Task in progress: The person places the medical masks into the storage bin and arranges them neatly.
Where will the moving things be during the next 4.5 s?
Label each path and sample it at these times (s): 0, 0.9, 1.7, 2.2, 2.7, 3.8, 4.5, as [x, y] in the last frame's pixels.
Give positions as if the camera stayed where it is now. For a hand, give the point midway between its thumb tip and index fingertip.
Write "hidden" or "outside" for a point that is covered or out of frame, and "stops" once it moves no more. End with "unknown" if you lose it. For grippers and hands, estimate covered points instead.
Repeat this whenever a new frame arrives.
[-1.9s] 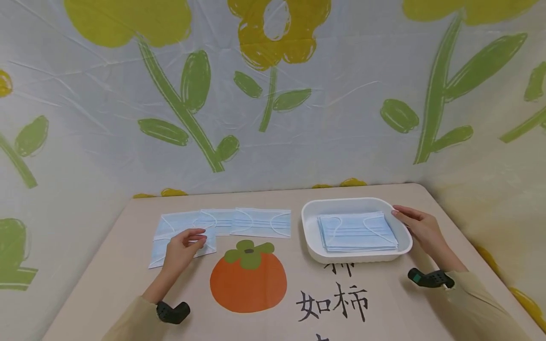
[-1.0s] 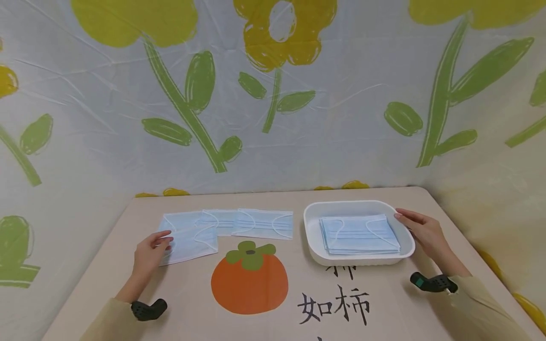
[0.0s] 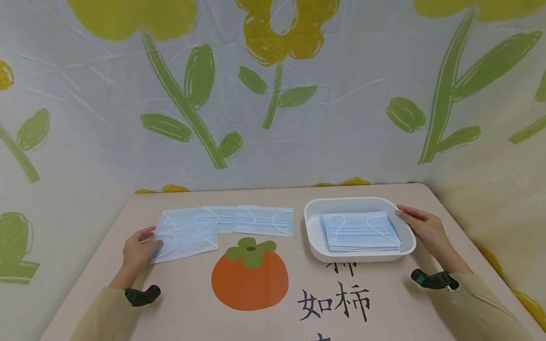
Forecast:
light blue medical mask: [186, 242] [186, 243] [189, 245] [199, 245] [200, 240] [202, 235] [223, 227]
left hand: [165, 236] [165, 240] [167, 243] [176, 240] [178, 233] [179, 227] [200, 219]

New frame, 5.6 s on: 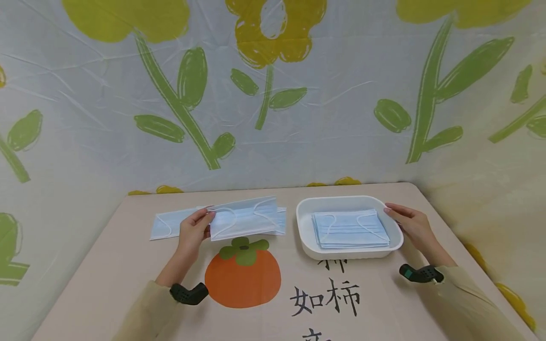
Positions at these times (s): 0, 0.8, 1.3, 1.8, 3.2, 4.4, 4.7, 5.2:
light blue medical mask: [244, 219] [273, 214] [289, 211] [304, 211] [341, 218] [356, 220] [357, 223] [355, 225]
left hand: [222, 212] [251, 206] [268, 202] [282, 201] [320, 203] [339, 204] [339, 209] [335, 211]

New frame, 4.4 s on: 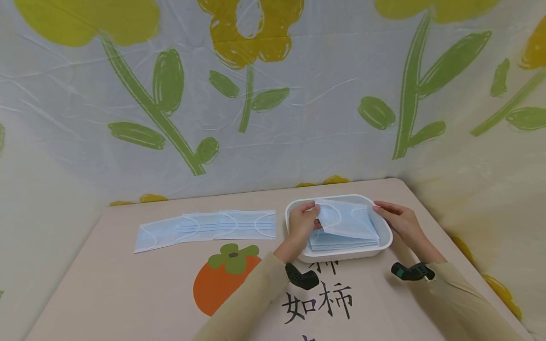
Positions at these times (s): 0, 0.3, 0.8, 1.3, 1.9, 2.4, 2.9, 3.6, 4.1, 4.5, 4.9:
left hand: [327, 204] [328, 210] [324, 212] [323, 212] [320, 215] [316, 209] [301, 205] [282, 212] [260, 210] [245, 210] [234, 211]

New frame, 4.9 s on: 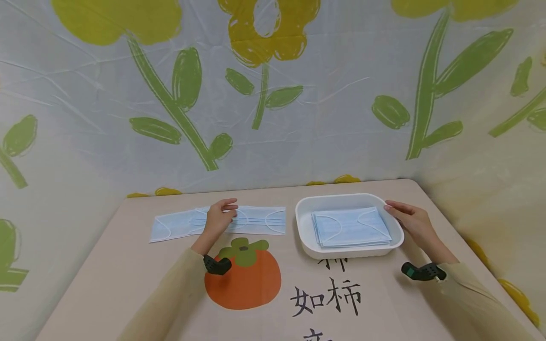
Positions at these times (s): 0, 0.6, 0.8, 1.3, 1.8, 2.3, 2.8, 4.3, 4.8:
light blue medical mask: [256, 220] [256, 220] [256, 220] [256, 220] [256, 219] [256, 218] [256, 217] [255, 207] [258, 203]
left hand: [245, 206] [239, 208] [237, 208] [235, 212] [238, 213] [239, 214] [238, 212] [233, 203] [235, 199]

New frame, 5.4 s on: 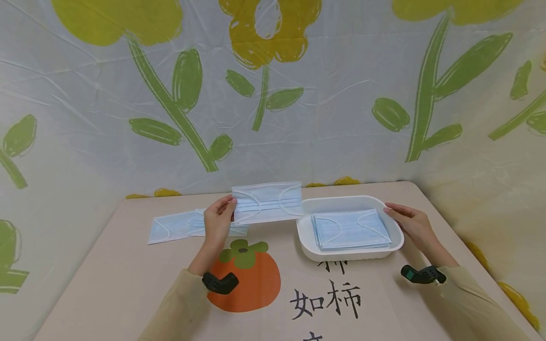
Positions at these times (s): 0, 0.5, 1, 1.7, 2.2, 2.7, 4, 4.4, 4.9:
light blue medical mask: [267, 203] [279, 200] [297, 202] [316, 209] [327, 211] [339, 216] [355, 218] stops
left hand: [243, 197] [255, 195] [272, 196] [293, 201] [306, 203] [319, 206] [335, 209] [337, 210] [336, 213]

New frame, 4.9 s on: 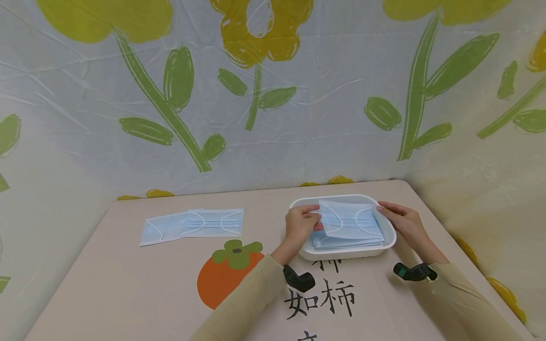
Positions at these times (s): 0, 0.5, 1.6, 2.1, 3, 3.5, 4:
left hand: [330, 212] [325, 214] [305, 208] [294, 210] [260, 219] [243, 220] [224, 221]

